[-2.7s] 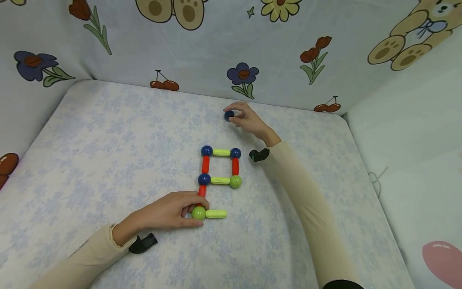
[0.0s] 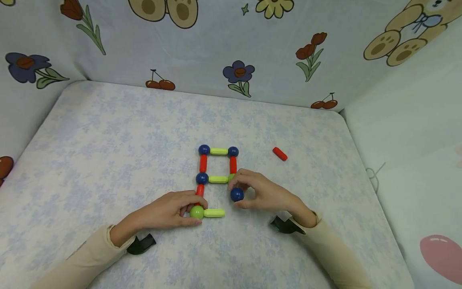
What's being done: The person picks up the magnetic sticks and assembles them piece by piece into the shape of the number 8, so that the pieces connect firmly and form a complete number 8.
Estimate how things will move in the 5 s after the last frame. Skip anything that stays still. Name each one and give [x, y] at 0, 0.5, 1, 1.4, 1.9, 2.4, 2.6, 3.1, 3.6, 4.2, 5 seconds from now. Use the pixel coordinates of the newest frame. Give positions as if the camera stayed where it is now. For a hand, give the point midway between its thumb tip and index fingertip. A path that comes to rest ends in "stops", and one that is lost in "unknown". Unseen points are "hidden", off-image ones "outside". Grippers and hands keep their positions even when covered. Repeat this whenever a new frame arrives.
blue magnetic ball: [237, 194] [232, 208] [232, 210] [232, 211] [231, 222] stops
red magnetic stick: [280, 153] [280, 153] [280, 153] [280, 153] [280, 153] [280, 153] [280, 155] [272, 163] [256, 177] [238, 196] [234, 202]
right hand: [234, 200] [229, 215] [229, 217] [232, 215] [254, 180] [269, 156] [274, 156] [272, 164] [255, 174] [238, 192] [235, 198]

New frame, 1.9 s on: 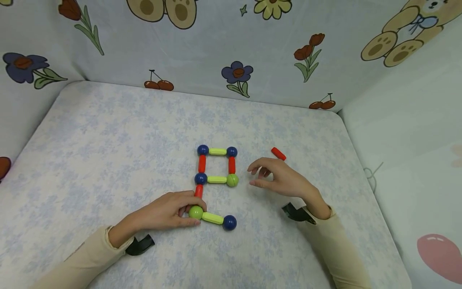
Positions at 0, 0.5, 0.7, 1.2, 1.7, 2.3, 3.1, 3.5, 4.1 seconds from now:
red magnetic stick: [279, 153] [279, 153] [278, 155] [271, 163] [255, 177] [236, 196] [232, 202] stops
right hand: [253, 180] [268, 156] [272, 156] [271, 165] [254, 175] [236, 192] [233, 199] [232, 207] [232, 208]

